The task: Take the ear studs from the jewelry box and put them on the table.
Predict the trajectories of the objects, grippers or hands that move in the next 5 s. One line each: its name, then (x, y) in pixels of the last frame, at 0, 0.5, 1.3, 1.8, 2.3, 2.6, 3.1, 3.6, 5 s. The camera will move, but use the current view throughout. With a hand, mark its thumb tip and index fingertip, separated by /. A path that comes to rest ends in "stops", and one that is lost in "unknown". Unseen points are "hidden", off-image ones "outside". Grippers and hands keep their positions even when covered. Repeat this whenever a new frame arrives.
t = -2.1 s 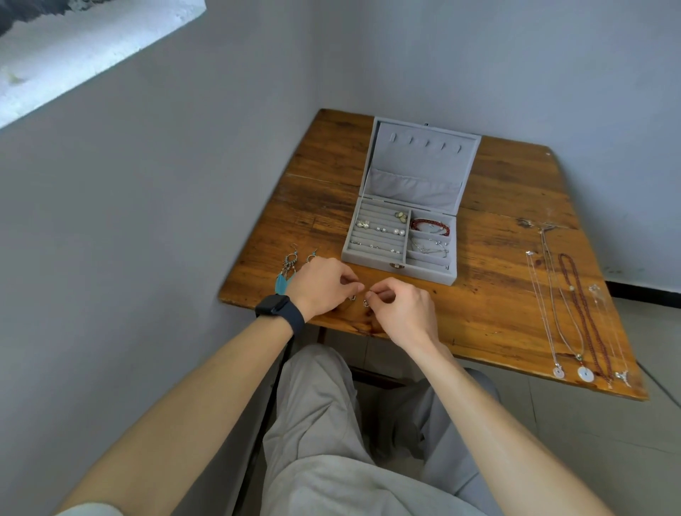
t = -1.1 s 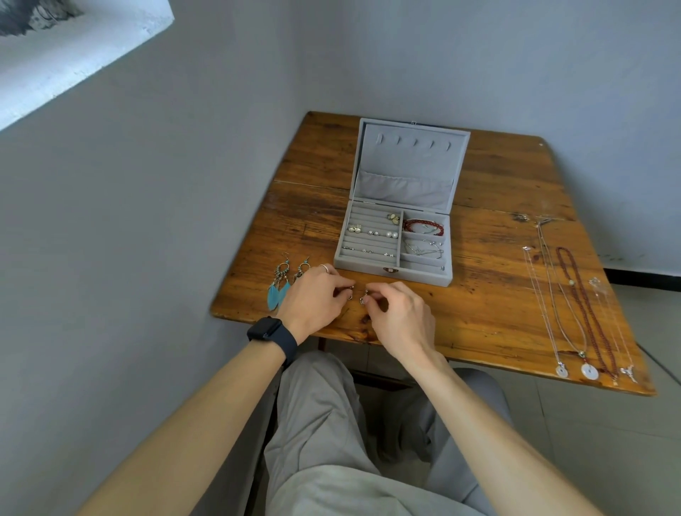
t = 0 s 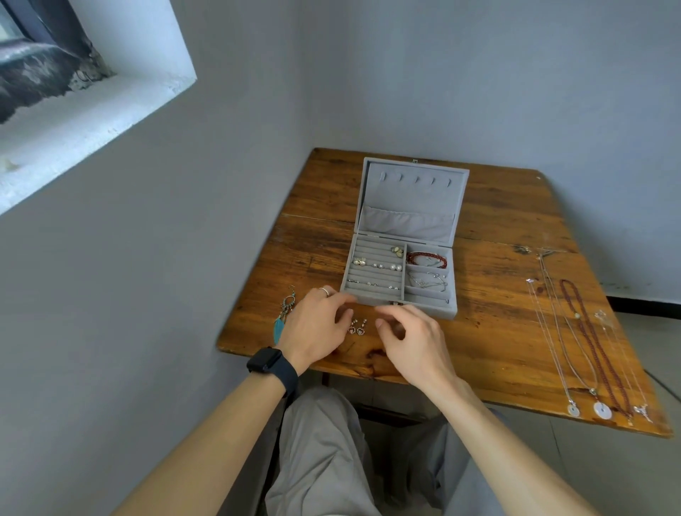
teardrop pearl earring: (395, 249) (395, 249) hidden hidden hidden hidden (371, 356) (378, 350) (386, 330)
teardrop pearl earring: (399, 253) (399, 253) hidden hidden (420, 248) (430, 273) (415, 352) (396, 356) (394, 332)
left hand: (350, 306)/(355, 290) (389, 242)/(392, 229) (382, 246)/(384, 245) (392, 238)/(392, 232) (390, 234)/(389, 235) (397, 258)/(393, 253) (373, 347)/(378, 336) (383, 336)/(384, 334) (374, 301)/(374, 292)
right hand: (380, 322)/(376, 307) (409, 254)/(406, 244) (404, 243)/(400, 235) (405, 244)/(400, 243) (425, 248)/(425, 242) (436, 272)/(436, 266) (424, 350)/(413, 342) (405, 346)/(398, 343) (418, 322)/(411, 309)

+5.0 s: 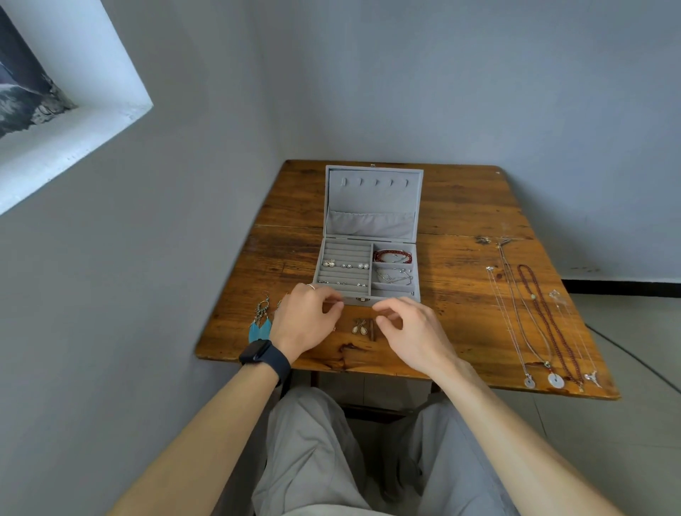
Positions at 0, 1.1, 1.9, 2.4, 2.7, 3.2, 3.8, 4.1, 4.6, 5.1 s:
flower ear stud: (327, 263) hidden hidden hidden (388, 330) stops
flower ear stud: (333, 264) (330, 262) (377, 298) (395, 330) (395, 331) (398, 330) stops
left hand: (339, 300)/(340, 292) (321, 254)/(330, 247) (363, 303)/(363, 296) (386, 320)/(391, 311) (387, 320)/(395, 308) (387, 322)/(396, 316) (387, 322)/(396, 311) (372, 311)/(377, 298) (329, 277)/(330, 258) (340, 257)/(343, 252)
right hand: (381, 315)/(374, 305) (333, 253)/(332, 249) (382, 296)/(378, 295) (400, 330)/(398, 327) (402, 334)/(402, 327) (403, 334)/(404, 324) (404, 336)/(406, 322) (412, 332)/(408, 316) (384, 275)/(380, 262) (353, 260)/(354, 254)

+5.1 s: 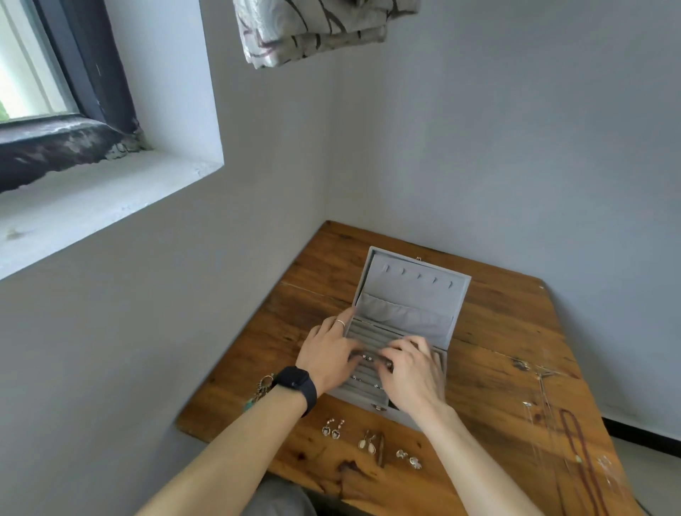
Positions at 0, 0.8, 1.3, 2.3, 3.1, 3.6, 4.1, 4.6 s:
crystal ear stud: (361, 360) (356, 360) (381, 395) (440, 480) stops
crystal ear stud: (374, 363) (381, 365) (401, 400) (447, 482) stops
left hand: (363, 353)/(366, 346) (356, 358)/(355, 357) (407, 432)/(405, 428) (442, 472)/(444, 465) (445, 479)/(445, 455) (382, 414)/(386, 395) (383, 357)/(388, 338) (377, 357)/(381, 352)
right hand: (376, 359)/(377, 350) (386, 360)/(386, 357) (435, 479)/(435, 474) (449, 485)/(453, 475) (454, 495)/(458, 475) (436, 453)/(431, 433) (395, 367)/(394, 354) (390, 360)/(387, 352)

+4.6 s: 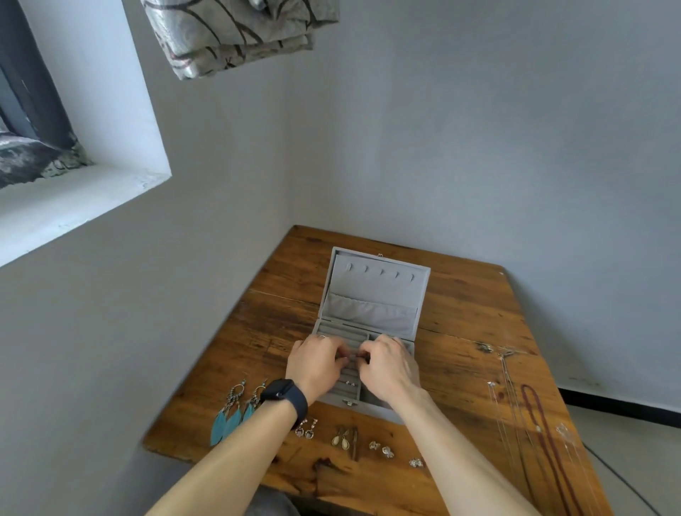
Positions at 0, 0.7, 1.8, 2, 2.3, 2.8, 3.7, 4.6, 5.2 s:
left hand: (346, 352)/(350, 347) (287, 458)/(285, 448) (287, 468)/(286, 451) (286, 469)/(285, 450) (283, 473)/(285, 452) (290, 392)/(296, 370) (302, 385)/(301, 348) (300, 367)/(300, 365) (322, 457)/(323, 451)
right hand: (359, 354)/(357, 346) (309, 473)/(307, 464) (298, 473)/(301, 455) (297, 474)/(301, 455) (299, 482)/(303, 459) (331, 414)/(330, 397) (307, 369)/(308, 367) (386, 494)/(386, 494) (378, 497)/(373, 488)

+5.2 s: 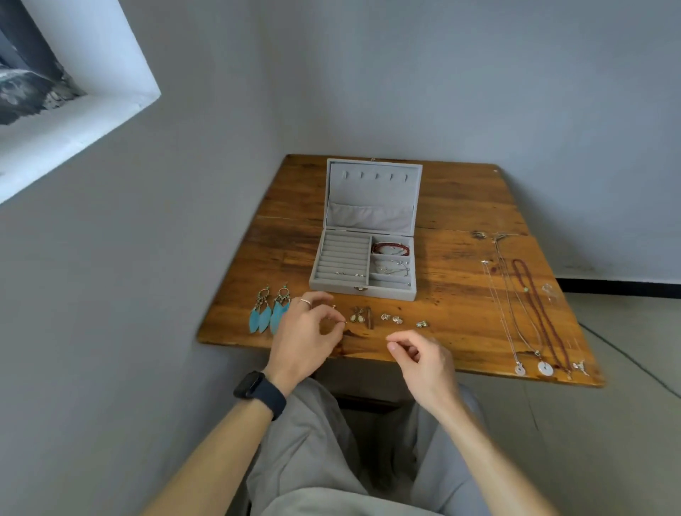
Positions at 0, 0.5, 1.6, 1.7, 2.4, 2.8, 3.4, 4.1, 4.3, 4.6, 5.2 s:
thin silver ear stud: (387, 340) (355, 341) stops
tiny silver ear stud: hidden hidden hidden hidden hidden hidden hidden (397, 326) (406, 331) (406, 336) (391, 348)
left hand: (342, 324)/(342, 320) (347, 336)/(349, 332) (349, 339)/(350, 335) (349, 339)/(351, 335) (329, 315)/(332, 303) (322, 273)/(325, 259) (330, 271)/(329, 249) (331, 265)/(332, 268) (334, 267)/(335, 269) (336, 268)/(335, 271) (384, 340)/(382, 339)
right hand: (392, 348)/(387, 342) (357, 343)/(354, 337) (359, 345)/(361, 342) (359, 345)/(360, 342) (369, 343)/(365, 332) (356, 276)/(355, 268) (340, 272)/(338, 270) (400, 332)/(400, 330) (406, 338)/(408, 335) (405, 341)/(405, 333) (394, 353)/(391, 344)

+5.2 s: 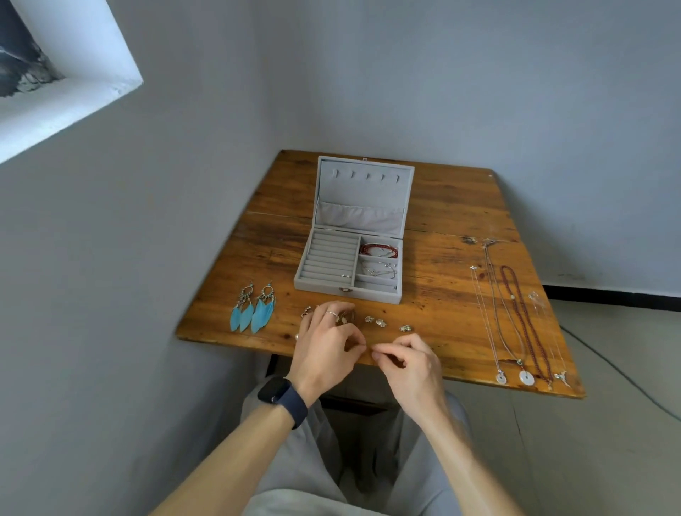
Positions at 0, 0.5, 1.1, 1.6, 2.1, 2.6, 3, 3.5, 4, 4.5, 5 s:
small shiny ear stud: (343, 276) (343, 276) (343, 276) (343, 276) (343, 276) (343, 276) (343, 276) hidden hidden hidden (384, 298)
small shiny ear stud: (348, 277) (348, 277) (348, 277) (348, 277) (348, 277) (359, 289) (369, 300) (382, 314) (417, 338) stops
left hand: (366, 343)/(364, 342) (362, 343)/(362, 340) (366, 344)/(366, 343) (371, 347)/(371, 342) (333, 291)/(331, 262) (326, 276)/(325, 255) (325, 275)/(325, 254) (331, 275)/(341, 258) (339, 272)/(338, 274) (338, 270)/(333, 269) (384, 294)/(380, 294)
right hand: (376, 356)/(374, 347) (376, 355)/(379, 337) (377, 355)/(377, 350) (375, 357)/(378, 345) (381, 332)/(378, 319) (346, 270)/(344, 264) (345, 270)/(344, 268) (387, 312)/(385, 315) (420, 341)/(417, 342) stops

